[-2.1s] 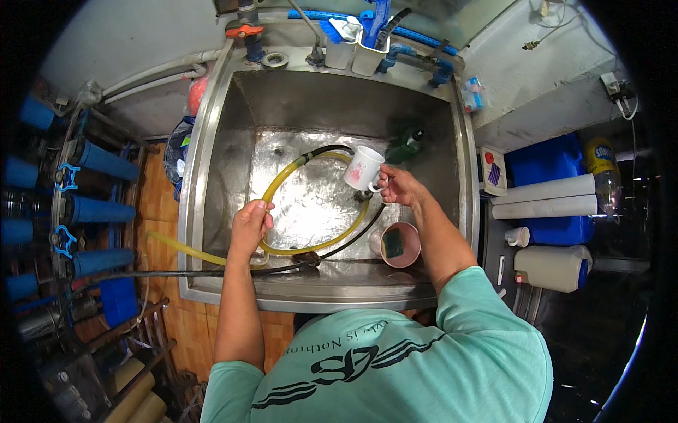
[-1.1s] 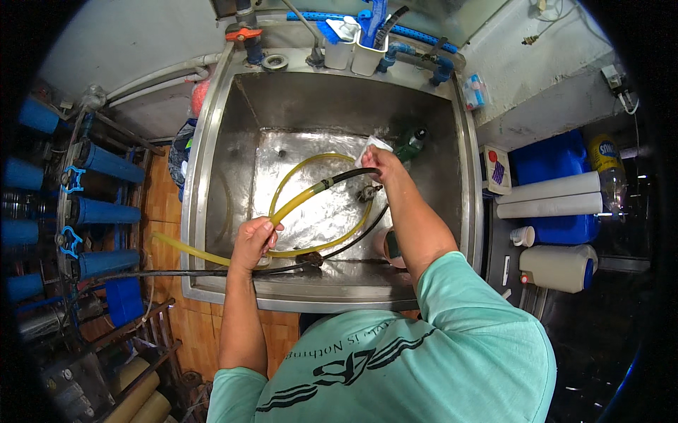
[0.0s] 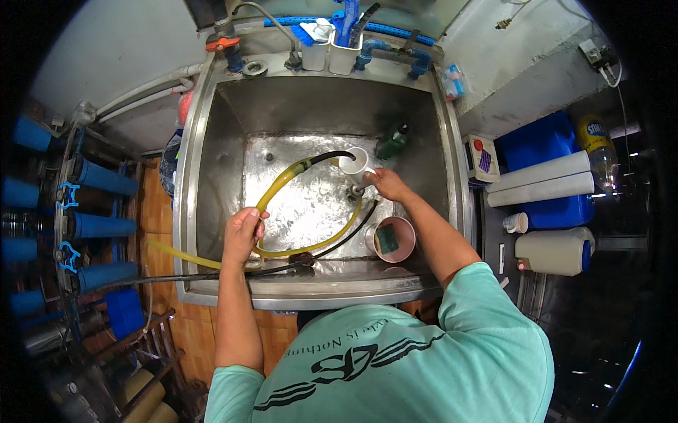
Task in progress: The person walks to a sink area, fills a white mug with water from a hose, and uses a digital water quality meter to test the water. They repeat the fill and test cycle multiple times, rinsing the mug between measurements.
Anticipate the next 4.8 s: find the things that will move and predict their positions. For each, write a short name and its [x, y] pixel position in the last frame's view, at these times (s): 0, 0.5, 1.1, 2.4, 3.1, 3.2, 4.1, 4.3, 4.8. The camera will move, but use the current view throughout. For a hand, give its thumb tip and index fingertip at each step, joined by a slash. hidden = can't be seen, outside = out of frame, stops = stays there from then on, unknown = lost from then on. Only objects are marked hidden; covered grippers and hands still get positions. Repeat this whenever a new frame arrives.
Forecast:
white mug with pink print: [356, 163] [356, 169] [355, 156] [329, 174] [334, 173] [333, 174] [343, 171] [332, 178] [342, 172]
yellow hose with black tip: [280, 182] [270, 183] [327, 181] [325, 204] [335, 201] [333, 206] [339, 201] [331, 210] [338, 204]
left hand: [255, 208]/[267, 218] [249, 208]/[262, 216] [321, 204]/[323, 209] [289, 174]/[285, 176] [290, 179]/[284, 181] [292, 176]/[289, 176] [292, 173]/[286, 179] [280, 157]/[288, 165] [287, 175]/[286, 175]
right hand: [365, 175]/[371, 179] [378, 159]/[380, 172] [336, 156]/[333, 163] [334, 213]/[342, 210] [339, 211]/[347, 207] [338, 215]/[345, 210] [344, 211]/[352, 207] [338, 220]/[346, 214] [343, 213]/[349, 210]

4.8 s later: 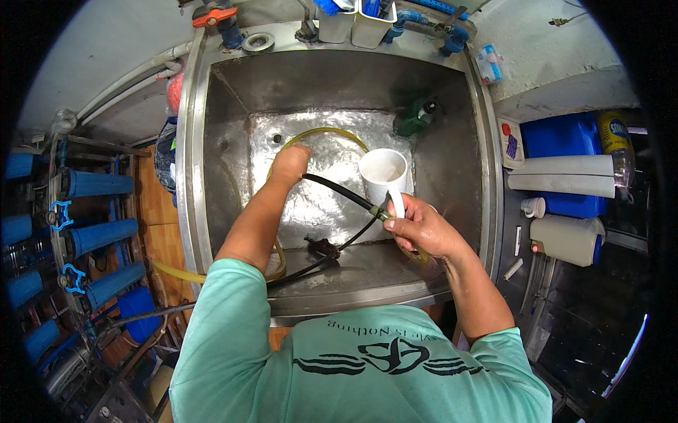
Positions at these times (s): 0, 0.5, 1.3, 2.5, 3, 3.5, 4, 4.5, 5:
white mug with pink print: [382, 174] [371, 188] [376, 185] [352, 132] [352, 134] [374, 139] [450, 69] [457, 140] [406, 140]
yellow hose with black tip: [379, 213] [378, 227] [375, 219] [340, 209] [320, 193] [324, 193] [313, 185] stops
left hand: [303, 162]/[301, 160] [314, 169]/[307, 172] [307, 168]/[304, 179] [335, 216]/[332, 203] [316, 198]/[310, 185] [322, 194]/[316, 182] [310, 183]/[304, 176] [309, 185]/[304, 185] [313, 186]/[308, 183]
right hand: [386, 224]/[391, 218] [386, 238]/[394, 230] [376, 225]/[382, 220] [359, 130]/[355, 137] [356, 150]/[365, 151] [381, 154]/[387, 150] [470, 112]/[470, 109] [461, 158]/[465, 157] [421, 148]/[426, 153]

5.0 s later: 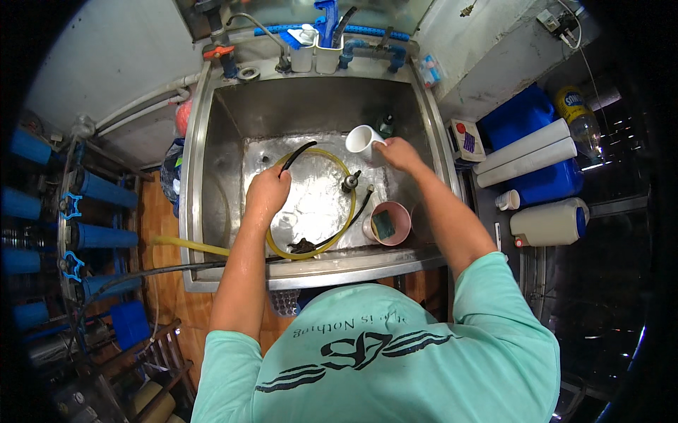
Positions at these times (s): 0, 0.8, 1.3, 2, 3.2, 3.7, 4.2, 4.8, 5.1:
white mug with pink print: [363, 142] [333, 143] [338, 146] [344, 147] [346, 146] [348, 158] [326, 157] [332, 169] [342, 184]
yellow hose with black tip: [285, 167] [286, 168] [289, 168] [292, 169] [274, 161] [251, 206] stops
left hand: [284, 172]/[282, 173] [286, 174]/[285, 175] [288, 174]/[287, 172] [291, 177]/[290, 175] [272, 169]/[273, 169] [299, 185]/[297, 189] [306, 166]/[336, 160] [318, 161]/[349, 169] [330, 165]/[355, 180]
right hand: [375, 145]/[384, 152] [343, 153]/[351, 166] [348, 153]/[352, 169] [354, 155]/[355, 169] [356, 157]/[359, 172] [359, 175]/[360, 185] [333, 188]/[330, 189] [357, 201]/[366, 185] [347, 215]/[357, 155]

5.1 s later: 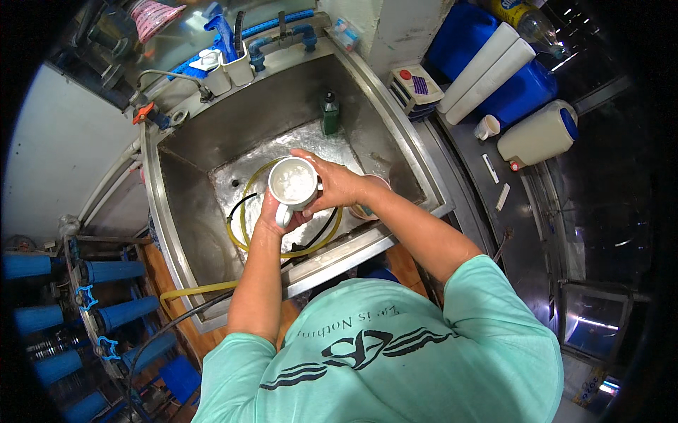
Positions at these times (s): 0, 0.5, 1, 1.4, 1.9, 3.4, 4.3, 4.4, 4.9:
white mug with pink print: [293, 184] [291, 174] [264, 178] [266, 177] [282, 183] [276, 195] [345, 148] [355, 140] [402, 113]
white digital water quality meter: [490, 168] [490, 168] [490, 168] [490, 168] [486, 164] [369, 124] [392, 86] [395, 84] [421, 89]
left hand: [277, 170]/[307, 174] [265, 201]/[278, 206] [250, 201]/[256, 206] [261, 201]/[259, 201] [280, 206]/[276, 206] [265, 222]/[266, 225] [325, 167]/[324, 173] [335, 157]/[333, 165] [383, 126]/[379, 132]
right hand: [309, 212]/[294, 151] [302, 203]/[301, 147] [438, 273]/[433, 278] [487, 208]/[488, 209] [480, 171]/[484, 163] [375, 110]/[364, 103] [400, 77]/[404, 53] [403, 76]/[409, 52] [430, 85]/[441, 64]

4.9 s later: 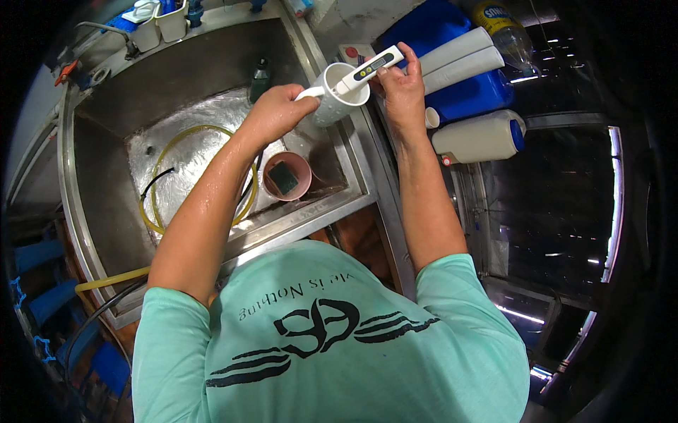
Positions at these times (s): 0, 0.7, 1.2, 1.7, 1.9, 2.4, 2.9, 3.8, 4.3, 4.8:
white mug with pink print: [339, 92] [357, 92] [359, 92] [370, 92] [376, 91] [387, 91] [391, 93] stops
white digital water quality meter: [369, 70] [391, 72] [393, 72] [405, 75] [413, 75] [424, 76] [428, 78] [429, 79] [429, 80] [453, 74]
left hand: [314, 103]/[307, 109] [337, 97]/[330, 101] [339, 97]/[333, 101] [353, 98]/[345, 101] [363, 95]/[352, 100] [373, 96]/[366, 96] [381, 98]/[369, 99] [383, 97]/[372, 97] [383, 99]/[372, 98] [379, 102]/[369, 102]
right hand: [380, 67]/[398, 48] [401, 71]/[421, 56] [403, 72]/[424, 57] [416, 76]/[437, 61] [423, 76]/[445, 63] [435, 77]/[456, 66] [439, 79]/[460, 68] [440, 80]/[460, 70] [439, 82]/[458, 70] [467, 78]/[490, 68]

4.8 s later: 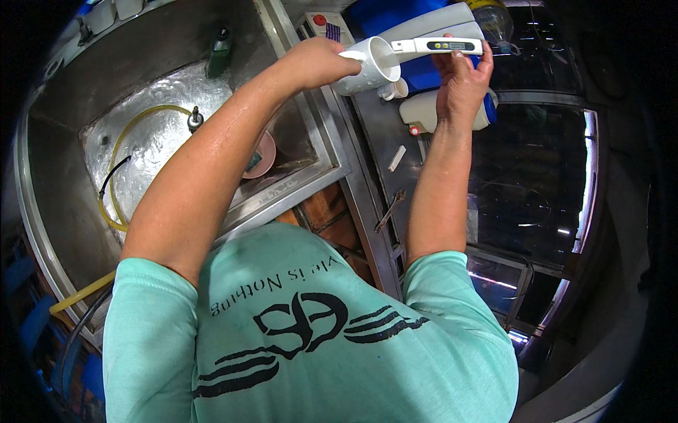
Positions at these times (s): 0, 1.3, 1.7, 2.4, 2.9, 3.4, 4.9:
white mug with pink print: [368, 66] [374, 63] [374, 62] [375, 59] [242, 68] [110, 167] [107, 134]
white digital water quality meter: [439, 45] [415, 54] [417, 54] [417, 53] [396, 16] [359, 59] [242, 130]
right hand: [452, 51]/[476, 43] [422, 57]/[443, 47] [424, 57]/[446, 48] [419, 56]/[441, 45] [420, 22]/[441, 11] [379, 56]/[392, 40] [238, 110]/[232, 103]

